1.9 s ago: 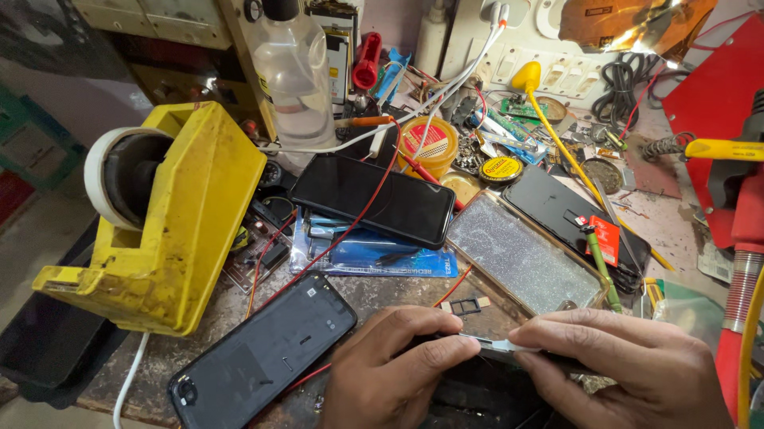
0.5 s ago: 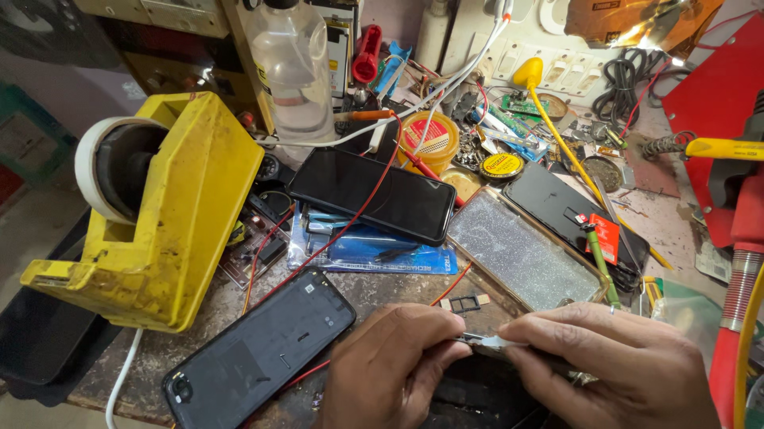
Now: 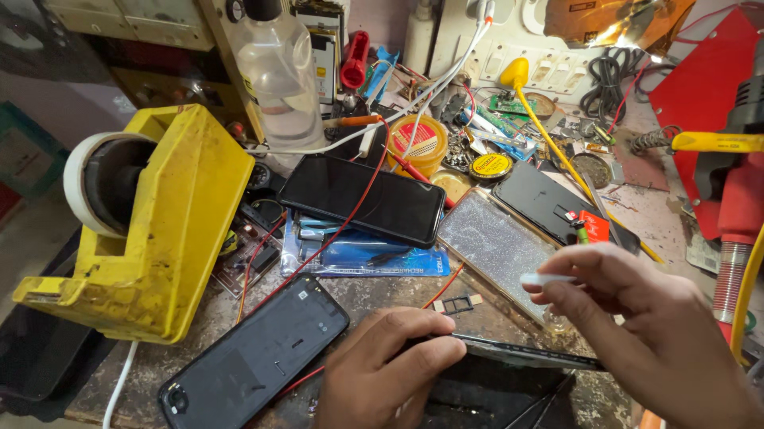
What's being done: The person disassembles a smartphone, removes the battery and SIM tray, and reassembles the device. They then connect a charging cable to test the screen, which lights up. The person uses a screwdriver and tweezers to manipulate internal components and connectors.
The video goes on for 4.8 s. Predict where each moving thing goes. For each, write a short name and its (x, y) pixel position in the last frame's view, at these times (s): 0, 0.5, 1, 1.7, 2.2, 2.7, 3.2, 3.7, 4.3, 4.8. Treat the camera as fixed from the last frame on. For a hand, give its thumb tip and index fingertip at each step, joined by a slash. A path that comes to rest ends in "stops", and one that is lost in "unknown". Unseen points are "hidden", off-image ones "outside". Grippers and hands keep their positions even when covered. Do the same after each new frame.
black smartphone without back cover: (513, 357) (518, 359) (520, 362) (519, 366) (520, 362) (515, 360) (512, 350) (489, 354) stops
small white plastic pry tool: (543, 280) (570, 292) (613, 265) (664, 413) (637, 400) (613, 388) (590, 378) stops
left hand: (442, 362)/(451, 346) (444, 367)/(455, 346) (454, 364)/(454, 348) (447, 370)/(455, 350) (456, 357)/(443, 348) (457, 354)/(444, 342) (440, 368)/(456, 349) (445, 372)/(462, 350) (448, 375)/(464, 349) (455, 375)/(465, 353)
right hand: (559, 295)/(552, 278) (585, 295)/(589, 283) (644, 266)/(618, 258) (655, 379)/(651, 391) (598, 350)/(590, 339) (586, 427)/(568, 421) (607, 374)/(582, 343) (515, 377)/(510, 343) (527, 380)/(509, 344) (510, 360)/(527, 334)

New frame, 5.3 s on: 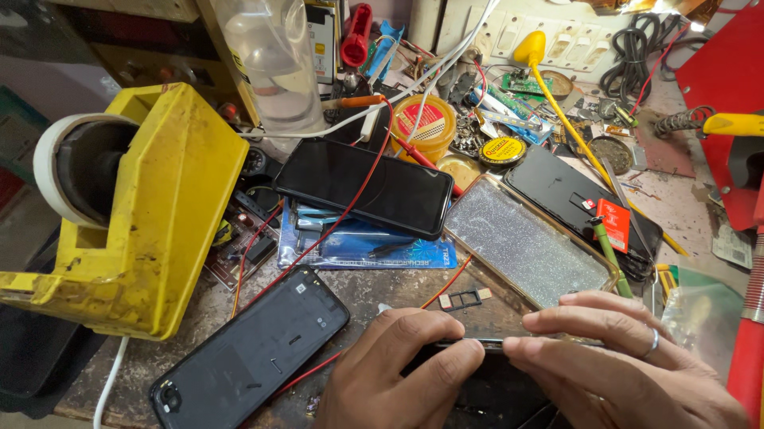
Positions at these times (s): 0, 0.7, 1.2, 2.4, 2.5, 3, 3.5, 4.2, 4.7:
black smartphone without back cover: (495, 352) (506, 343) (509, 344) (507, 350) (506, 350) (504, 350) (509, 324) (493, 323) (495, 345)
left hand: (465, 371)/(473, 349) (464, 356)/(448, 333) (464, 358)/(460, 336) (465, 358)/(447, 324) (466, 358)/(448, 325) (474, 377)/(456, 345) (454, 343)/(452, 287) (437, 301)/(436, 257) (488, 331)/(462, 264)
right hand: (522, 363)/(535, 338) (533, 370)/(506, 349) (535, 360)/(557, 297) (518, 356)/(549, 313) (518, 355)/(543, 310) (527, 374)/(539, 348) (533, 357)/(512, 338) (517, 350)/(543, 301) (538, 355)/(526, 341)

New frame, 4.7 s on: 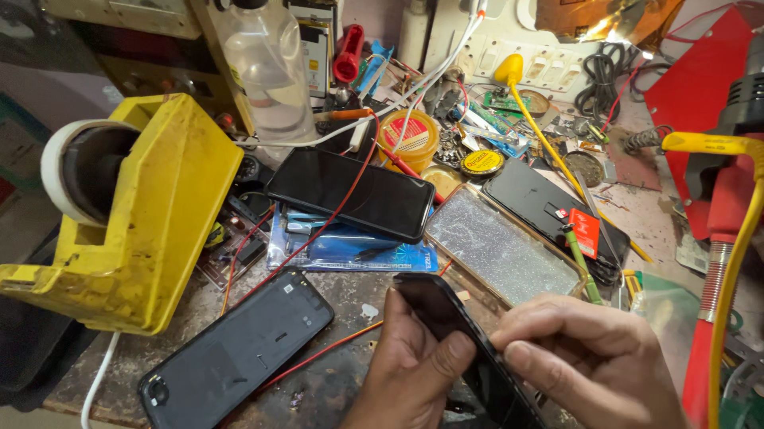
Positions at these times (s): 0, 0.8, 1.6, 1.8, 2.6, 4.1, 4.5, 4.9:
black smartphone without back cover: (475, 348) (480, 346) (481, 346) (482, 345) (493, 313) (468, 308) (463, 327) (466, 326)
left hand: (467, 332)/(446, 270) (477, 343)/(451, 272) (480, 345)/(453, 278) (480, 342)/(453, 278) (424, 289)/(400, 221) (486, 374)/(399, 249) (481, 359)/(393, 244) (494, 359)/(400, 241)
right hand: (517, 358)/(506, 345) (512, 360)/(528, 358) (516, 363)/(535, 361) (514, 359)/(536, 356) (517, 309)/(463, 293) (492, 343)/(493, 304) (510, 354)/(492, 325) (497, 328)/(493, 314)

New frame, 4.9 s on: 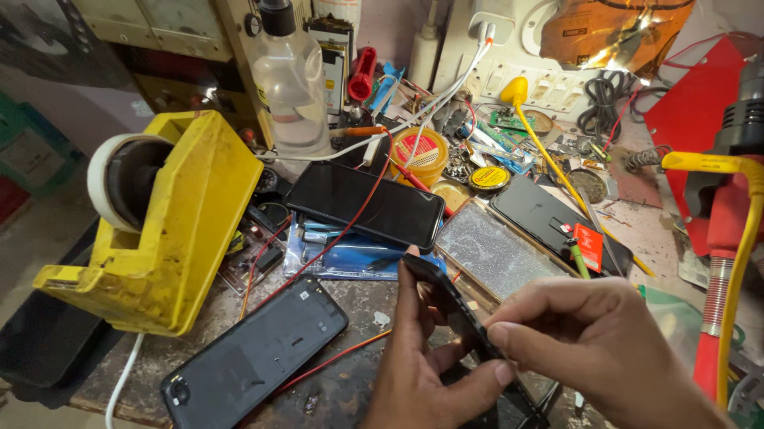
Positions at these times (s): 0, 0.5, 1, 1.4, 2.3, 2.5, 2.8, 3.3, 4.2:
black smartphone without back cover: (473, 337) (475, 341) (471, 340) (452, 347) (468, 342) (467, 333) (466, 331) stops
left hand: (501, 370)/(409, 253) (503, 373)/(415, 257) (491, 376)/(410, 259) (481, 396)/(416, 268) (494, 386)/(407, 255) (500, 367)/(402, 248) (500, 370)/(404, 250) (500, 370)/(407, 248) (494, 367)/(401, 246)
right hand: (503, 340)/(500, 326) (504, 341)/(509, 339) (501, 347)/(498, 338) (494, 383)/(485, 374) (511, 376)/(476, 338) (510, 346)/(484, 314) (509, 340)/(492, 320) (504, 336)/(496, 315) (491, 331)/(489, 317)

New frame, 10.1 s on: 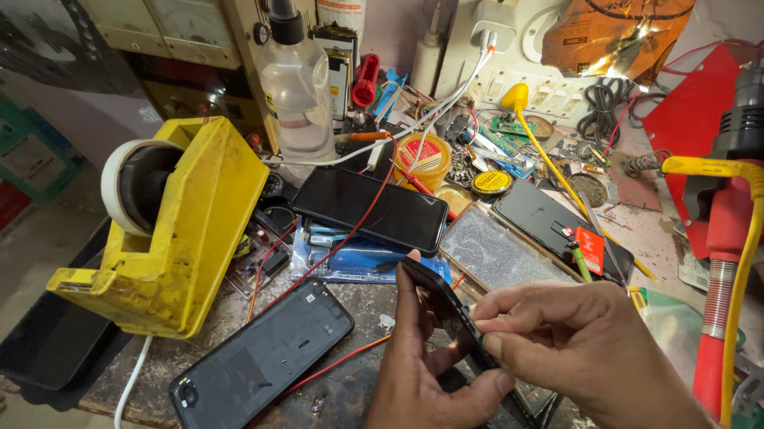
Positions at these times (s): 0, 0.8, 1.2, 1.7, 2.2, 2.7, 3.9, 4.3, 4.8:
black smartphone without back cover: (467, 338) (466, 339) (465, 339) (464, 340) (464, 340) (464, 340) (439, 307) (459, 278) (442, 284)
left hand: (501, 377)/(406, 259) (501, 375)/(408, 256) (502, 377)/(407, 257) (501, 376)/(405, 256) (503, 378)/(405, 257) (504, 374)/(404, 257) (470, 330)/(386, 249) (401, 287)/(395, 251) (381, 284)/(384, 272)
right hand: (499, 348)/(496, 336) (499, 348)/(496, 336) (498, 349)/(495, 337) (495, 350)/(493, 339) (495, 349)/(492, 339) (495, 349)/(494, 339) (487, 365)/(464, 309) (501, 305)/(500, 282) (484, 309)/(477, 300)

